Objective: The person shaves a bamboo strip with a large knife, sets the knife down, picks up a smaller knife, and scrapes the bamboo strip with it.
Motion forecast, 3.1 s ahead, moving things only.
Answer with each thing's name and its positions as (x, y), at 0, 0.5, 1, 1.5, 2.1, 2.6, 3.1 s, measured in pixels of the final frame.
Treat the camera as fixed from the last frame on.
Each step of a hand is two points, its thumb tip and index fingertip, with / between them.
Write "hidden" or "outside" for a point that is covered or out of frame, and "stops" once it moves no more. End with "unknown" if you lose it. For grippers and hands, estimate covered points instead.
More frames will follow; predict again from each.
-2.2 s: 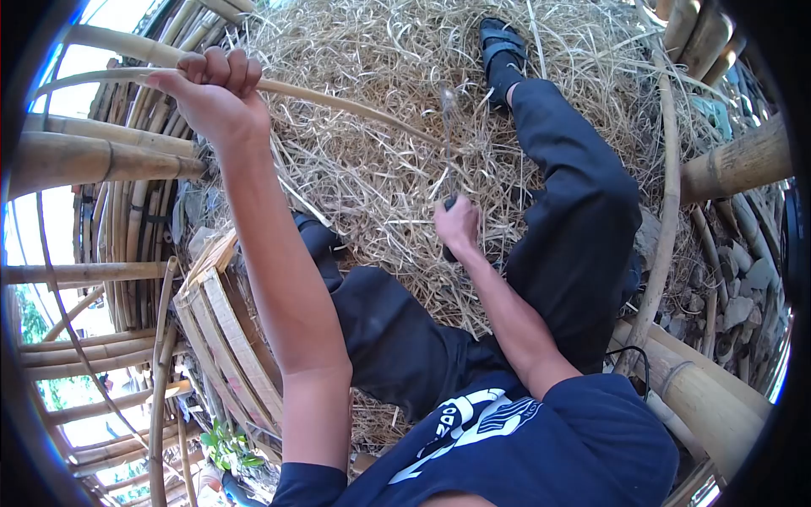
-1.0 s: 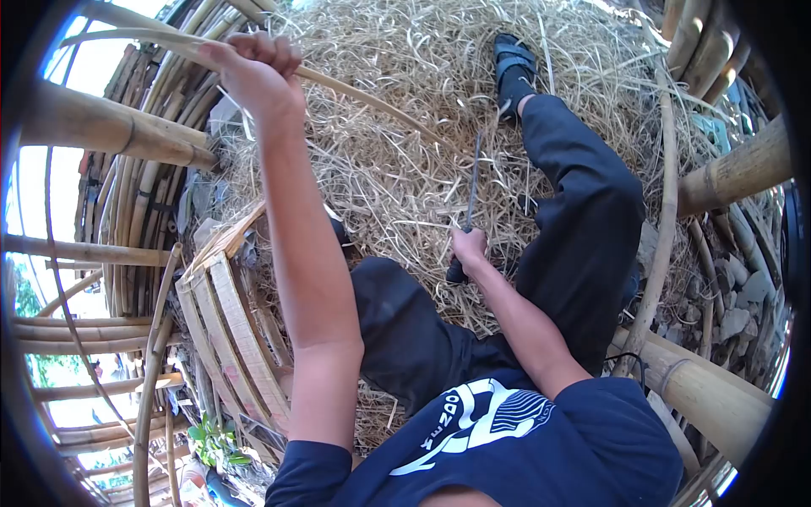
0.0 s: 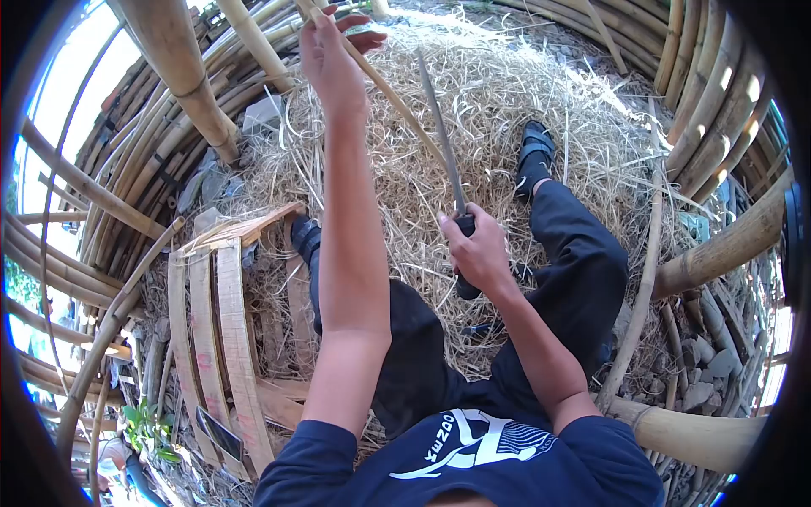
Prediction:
long thin bamboo strip: (355, 57) (325, 34) (370, 7) (371, 21) (374, 30) (373, 33) (373, 26)
large knife with black handle: (452, 171) (454, 174) (509, 165) (464, 172) (454, 168) (456, 176) (464, 182)
left hand: (314, 21)/(340, 10) outside outside outside outside outside outside
right hand: (444, 218)/(453, 231) (453, 236)/(463, 249) (500, 235)/(506, 247) (460, 234)/(470, 245) (456, 227)/(464, 238) (457, 236)/(463, 242) (464, 238)/(469, 242)

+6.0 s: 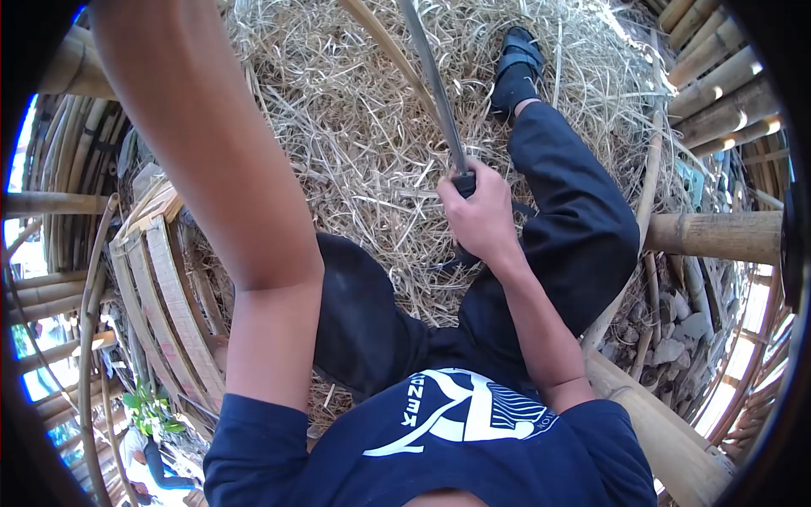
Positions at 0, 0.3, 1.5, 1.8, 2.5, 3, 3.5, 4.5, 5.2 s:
large knife with black handle: hidden hidden (437, 147) (446, 173) (448, 173) (439, 170) (440, 171) (444, 183) (495, 176)

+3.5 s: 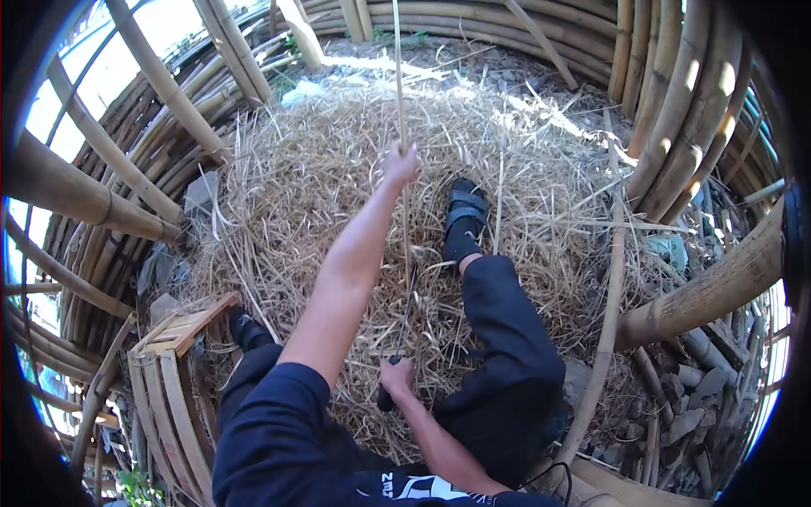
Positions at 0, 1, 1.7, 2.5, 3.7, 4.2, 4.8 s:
long thin bamboo strip: (402, 133) (361, 122) (375, 152) (350, 241) (333, 238) (333, 236) (320, 232)
large knife with black handle: (405, 330) (369, 356) (409, 347) (386, 397) (398, 371) (399, 375) (395, 363)
left hand: (413, 143)/(408, 151) (374, 86)/(373, 92) (381, 124)/(375, 128) (354, 205)/(367, 211) (332, 224)/(343, 232) (329, 225)/(342, 236) (307, 206)/(319, 214)
right hand: (384, 360)/(387, 368) (379, 416)/(384, 418) (400, 406)/(406, 411) (381, 422)/(392, 425) (392, 408)/(402, 413) (394, 401)/(401, 402) (395, 402)/(405, 401)

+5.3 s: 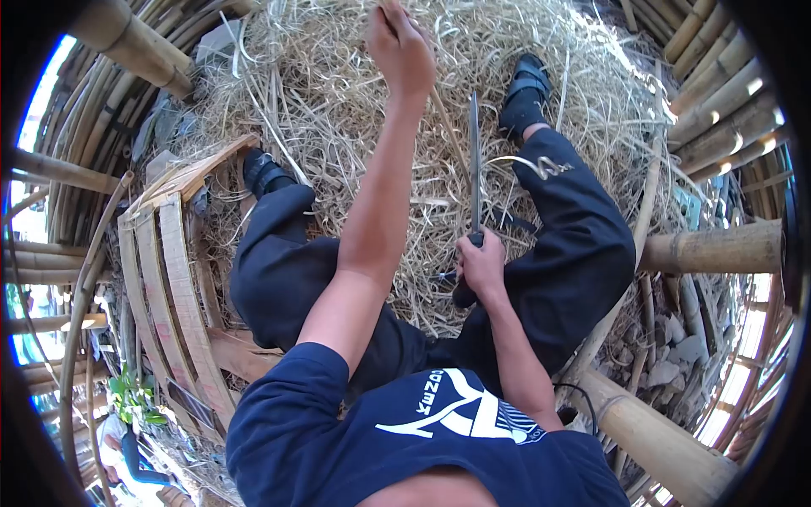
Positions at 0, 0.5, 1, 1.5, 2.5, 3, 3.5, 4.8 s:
long thin bamboo strip: (405, 38) (396, 47) (417, 72) (382, 155) (222, 374) (299, 346) (308, 334) (317, 323)
large knife with black handle: (475, 193) (455, 231) (452, 247) (499, 211) (623, 147) (674, 187) (481, 129) (537, 130)
left hand: (391, 3)/(408, 19) outside/(377, 14) (401, 14)/(417, 34) (395, 90)/(404, 102) (217, 339)/(234, 335) (307, 333)/(317, 342) (324, 327)/(328, 337) (334, 319)/(329, 332)
right hand: (464, 237)/(470, 237) (445, 260)/(453, 263) (442, 280)/(448, 285) (482, 249)/(488, 256) (594, 205)/(596, 207) (625, 272)/(636, 242) (639, 194)/(658, 163) (596, 185)/(601, 170)

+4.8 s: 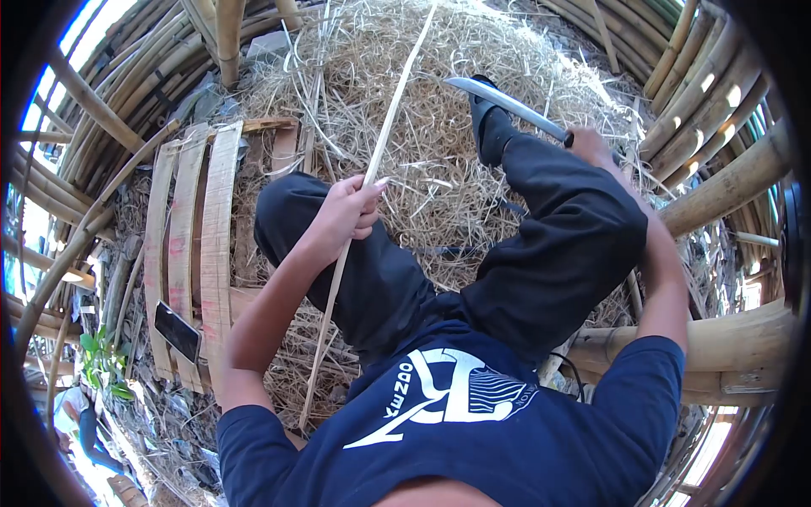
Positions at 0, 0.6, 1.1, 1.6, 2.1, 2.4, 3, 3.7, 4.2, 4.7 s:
long thin bamboo strip: (367, 184) (366, 179) (358, 183) (357, 184) (357, 182) (357, 183) (370, 179) (382, 172) (402, 151) (411, 138)
large knife with black handle: (522, 112) (548, 120) (559, 107) (532, 126) (522, 93) (519, 102) (554, 75) (469, 66) (421, 137) (427, 123)
left hand: (382, 182)/(375, 194) (380, 180)/(370, 191) (372, 182)/(366, 192) (373, 182)/(366, 193) (371, 183)/(366, 192) (373, 181)/(363, 191) (385, 179)/(379, 189) (385, 170)/(393, 181) (406, 154)/(414, 162) (417, 137)/(425, 147)
right hand: (567, 146)/(570, 139) (589, 148)/(595, 143) (584, 152)/(590, 149) (569, 150)/(576, 147) (564, 138)/(568, 133) (559, 144)/(566, 139) (570, 106)/(577, 106) (519, 97)/(534, 90) (480, 158)/(491, 147) (487, 161)/(504, 148)

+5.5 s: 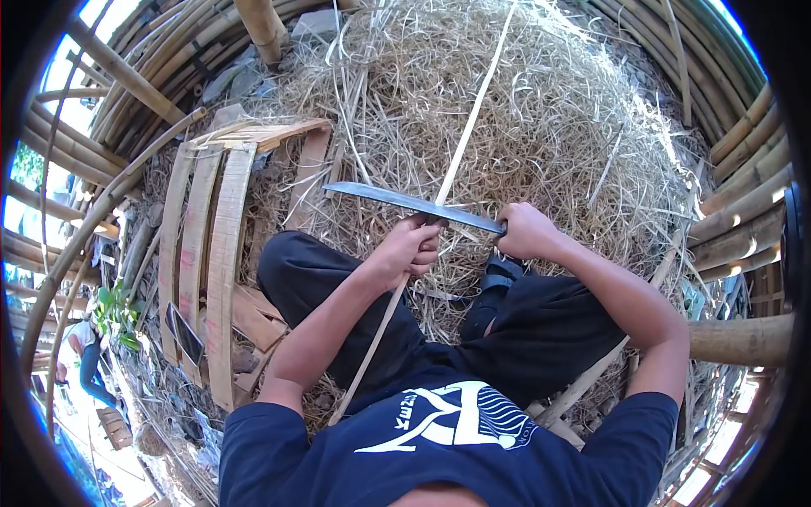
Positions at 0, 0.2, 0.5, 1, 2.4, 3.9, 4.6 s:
large knife with black handle: (428, 208) (432, 209) (471, 152) (424, 210) (436, 199) (440, 198) (543, 126)
left hand: (440, 227)/(438, 229) (445, 225)/(450, 225) (449, 222)/(457, 223) (446, 223)/(447, 229) (440, 218)/(437, 235) (435, 217)/(442, 220) (423, 226)/(435, 221)
right hand: (506, 241)/(503, 228) (507, 233)/(507, 223) (523, 197)/(529, 191) (501, 225)/(496, 217) (508, 224)/(512, 218) (515, 220)/(514, 212) (565, 176)/(574, 177)

